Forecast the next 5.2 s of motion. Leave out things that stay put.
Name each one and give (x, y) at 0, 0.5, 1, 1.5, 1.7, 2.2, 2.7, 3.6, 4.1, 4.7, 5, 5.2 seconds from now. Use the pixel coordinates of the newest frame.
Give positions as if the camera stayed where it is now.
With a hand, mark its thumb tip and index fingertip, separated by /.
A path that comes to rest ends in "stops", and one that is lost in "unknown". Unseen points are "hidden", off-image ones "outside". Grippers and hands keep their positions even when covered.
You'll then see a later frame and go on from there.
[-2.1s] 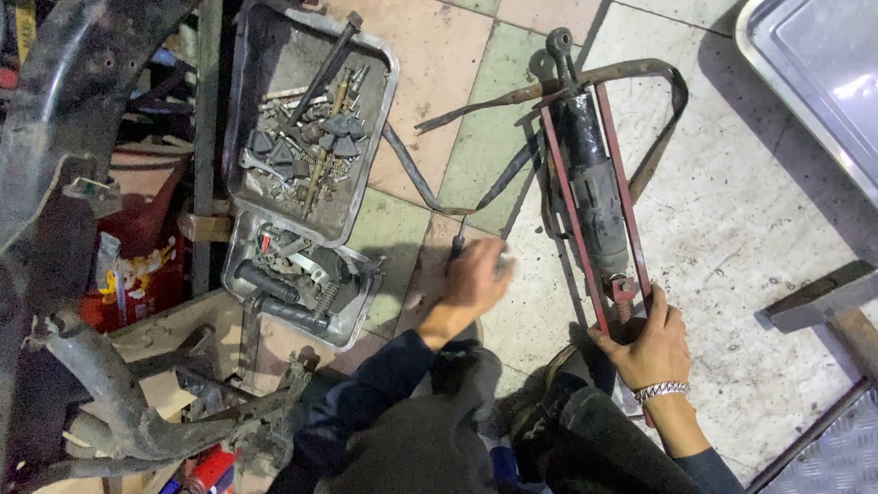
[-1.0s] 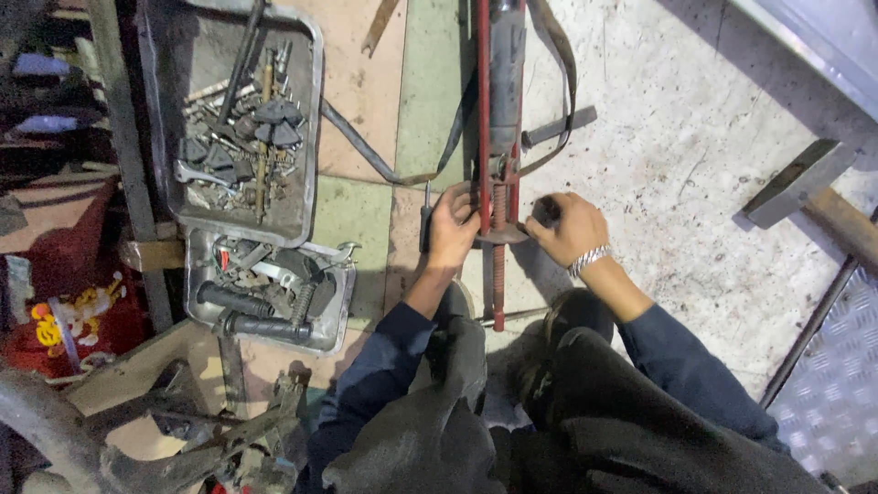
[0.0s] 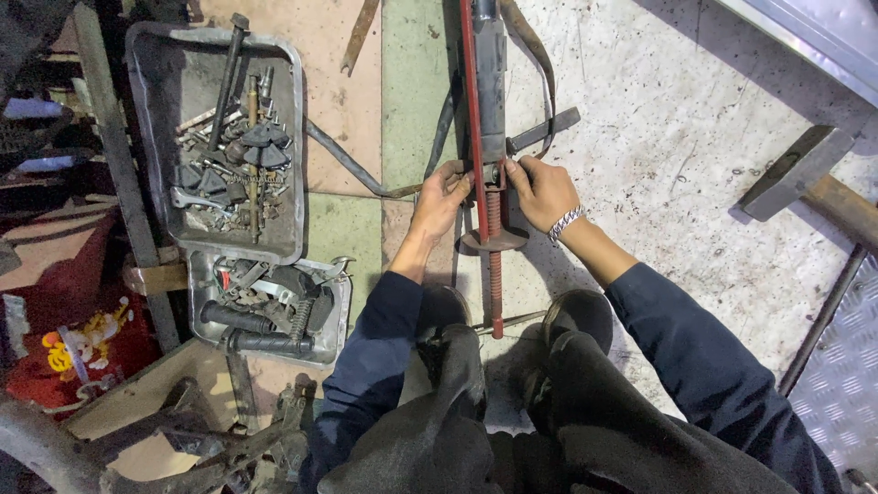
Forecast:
red spring compressor with black shock absorber: (488, 121) (493, 119) (483, 118) (481, 121) (481, 120) (479, 123) (476, 124) (483, 128) (483, 128) (473, 131) stops
silver bolt: hidden (514, 162) (513, 159) (513, 161) (515, 158) (512, 160) (512, 159) (520, 168) (519, 169) (528, 166) stops
left hand: (472, 173)/(472, 163) (478, 171)/(479, 163) (475, 169)/(476, 158) (474, 164)/(481, 162) (467, 155)/(483, 169) (480, 172)/(485, 164) (479, 167)/(482, 162) (480, 176)/(476, 168) (480, 173)/(475, 164) (382, 197)/(377, 181) (242, 228)/(222, 216) (248, 220)/(229, 218)
right hand: (508, 162)/(521, 184) (518, 154)/(515, 172) (515, 157)/(527, 172) (519, 169)/(523, 155) (516, 157)/(522, 161) (514, 171)/(521, 156) (515, 168)/(521, 159) (525, 167)/(531, 159) (527, 167)/(534, 160) (542, 163)/(553, 166) stops

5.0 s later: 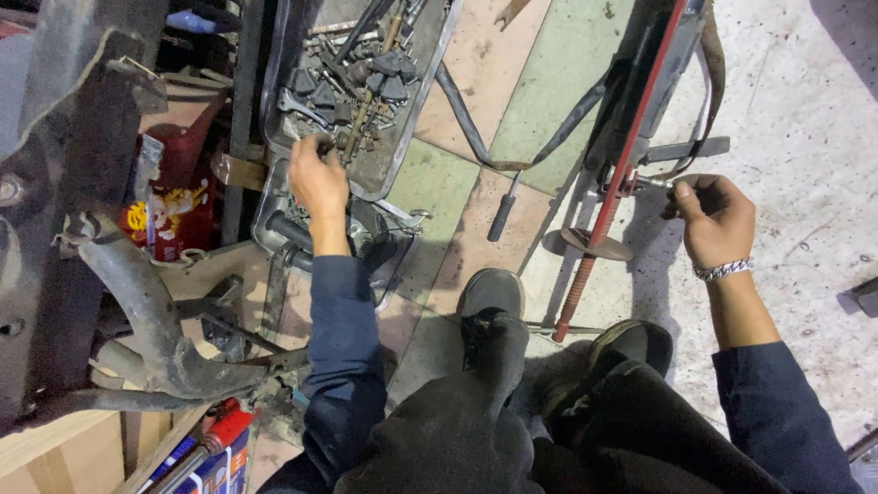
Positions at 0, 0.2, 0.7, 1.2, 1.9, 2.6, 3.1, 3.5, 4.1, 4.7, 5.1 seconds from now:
red spring compressor with black shock absorber: (634, 126) (634, 126) (634, 126) (634, 126) (634, 126) (637, 131) (636, 131) (647, 131) (658, 129) (641, 130) (638, 130)
silver bolt: (653, 185) (650, 184) (645, 185) (635, 185) (636, 189) hidden hidden hidden hidden hidden hidden
dark round bushing: hidden (329, 144) (420, 160) (575, 174) (569, 162) (601, 177) (595, 167) (611, 171) (634, 176) (612, 188) (616, 187)
left hand: (335, 152)/(320, 134) (340, 146)/(322, 138) (412, 163)/(408, 155) (573, 193)/(573, 157) (570, 177)/(566, 148) (599, 195)/(597, 165) (592, 183)/(592, 154) (616, 199)/(636, 180) (617, 196)/(645, 156) (604, 185)/(590, 165) (597, 189)/(589, 173)
right hand: (679, 183)/(685, 194) (673, 184)/(680, 196) (662, 186)/(670, 185) (660, 185)/(664, 185) (660, 191)/(661, 190) (631, 184)/(633, 195) (616, 196)/(621, 197) (616, 194)/(623, 191) stops

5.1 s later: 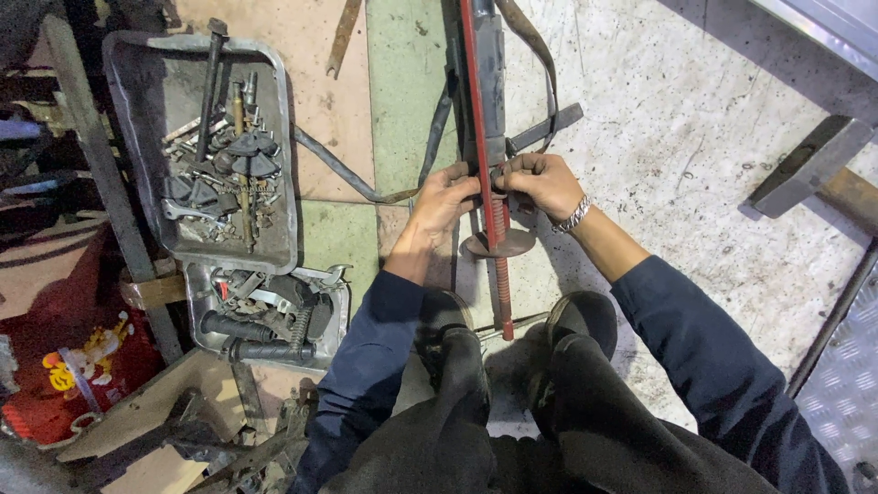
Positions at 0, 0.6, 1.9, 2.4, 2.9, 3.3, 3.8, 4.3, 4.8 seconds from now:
silver bolt: hidden hidden (543, 168) (523, 172) (515, 172) (512, 167) (523, 172) (522, 171) (533, 165)
left hand: (483, 183)/(477, 167) (490, 181)/(483, 167) (485, 188)/(481, 171) (479, 186)/(479, 172) (480, 183)/(483, 173) (479, 188)/(476, 175) (490, 182)/(480, 168) (494, 193)/(478, 170) (502, 196)/(485, 172)
right hand: (500, 181)/(501, 177) (493, 181)/(503, 174) (559, 162)/(545, 158) (538, 167)/(533, 156) (523, 164)/(527, 161) (517, 164)/(515, 154) (526, 157)/(532, 178) (524, 163)/(525, 170) (538, 155)/(535, 177)

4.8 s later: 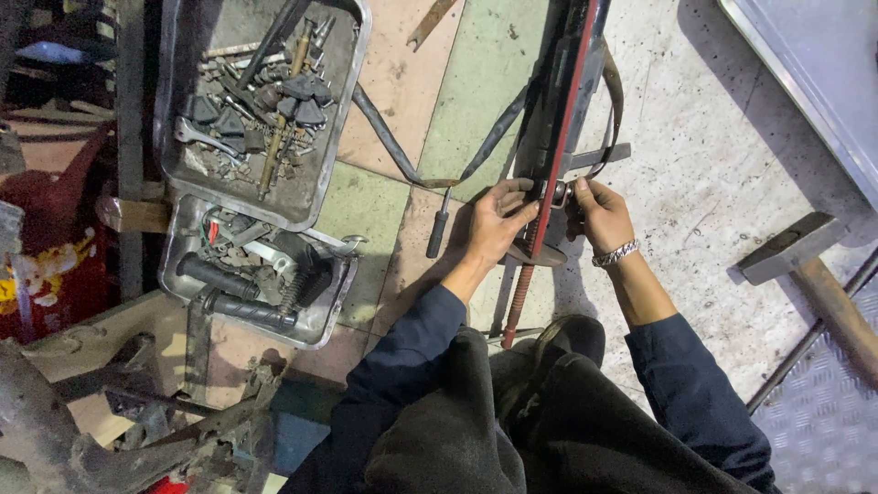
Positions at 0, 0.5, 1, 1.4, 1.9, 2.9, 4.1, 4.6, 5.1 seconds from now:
red spring compressor with black shock absorber: (561, 130) (556, 135) (559, 144) (572, 145) (569, 151) stops
small metal nut: hidden hidden hidden (519, 176) (535, 177) hidden (544, 187) stops
left hand: (542, 207)/(528, 181) (545, 194)/(522, 171) (547, 197)/(526, 179) (500, 176)/(502, 172) (539, 183)/(533, 169) (542, 177)/(533, 189) (539, 185)/(537, 175) (538, 191)/(535, 172) (539, 186)/(538, 181)
right hand: (580, 179)/(569, 198) (561, 183)/(556, 192) (574, 180)/(573, 188) (552, 216)/(576, 196) stops

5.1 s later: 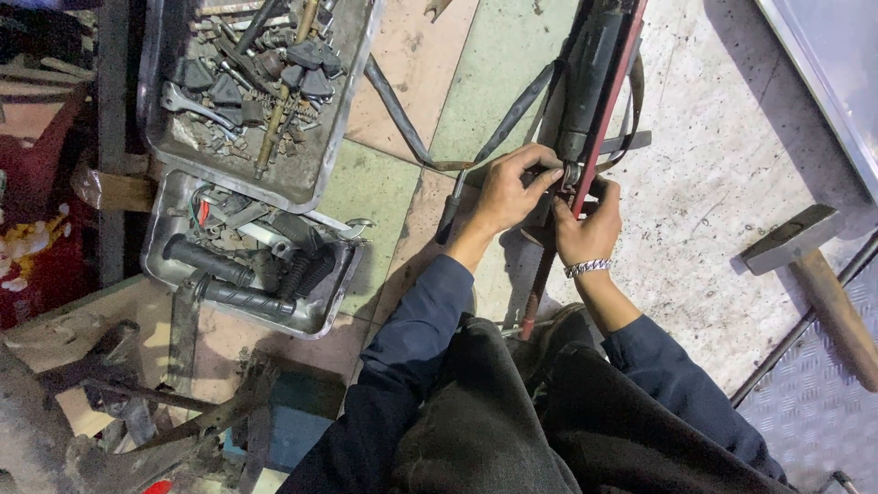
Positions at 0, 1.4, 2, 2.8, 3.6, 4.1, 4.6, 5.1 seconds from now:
red spring compressor with black shock absorber: (583, 133) (631, 119) (687, 141) (703, 266) (636, 281) (639, 267) (641, 274) (703, 269)
left hand: (562, 169)/(561, 163) (652, 152)/(616, 146) (736, 156)/(705, 150) (730, 287)/(742, 266) (655, 332)/(688, 326) (659, 319)/(661, 292) (658, 316)/(661, 305) (701, 355)/(697, 315)
right hand: (562, 198)/(594, 180) (608, 387)/(631, 370) (727, 375)/(733, 365) outside (700, 456)/(689, 466) (687, 452)/(641, 439) (631, 478)/(670, 457) (754, 454)/(792, 436)

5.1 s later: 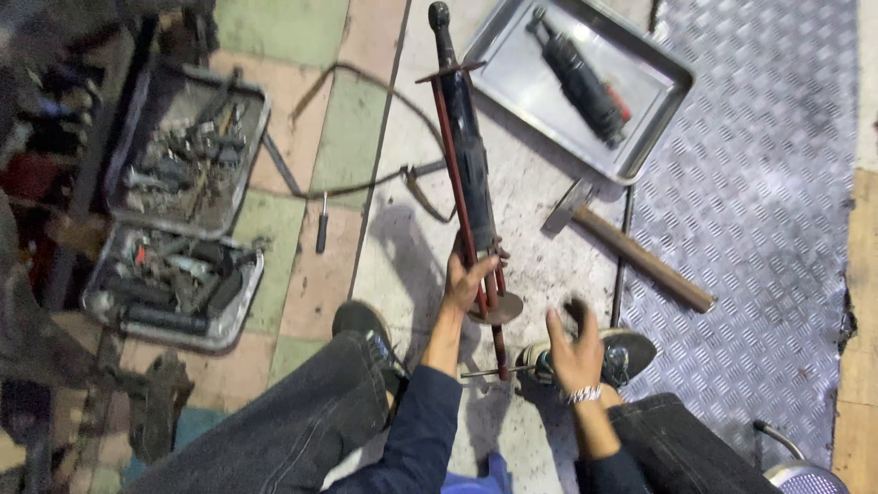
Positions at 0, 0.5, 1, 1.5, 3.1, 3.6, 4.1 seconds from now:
red spring compressor with black shock absorber: (471, 199) (561, 254) (577, 304) (662, 256) (605, 311) (608, 236) (521, 229)
left hand: (497, 259)/(490, 238) (515, 302)/(530, 279) (614, 349)/(598, 295) (474, 263)/(454, 267) (678, 132)/(700, 133) (827, 167)/(768, 176) unknown
right hand: (547, 311)/(572, 296) (529, 297)/(561, 239) (533, 324)/(558, 261) (612, 264)/(638, 244) (545, 219)/(612, 217) (511, 261)/(560, 215) (487, 242)/(553, 215)

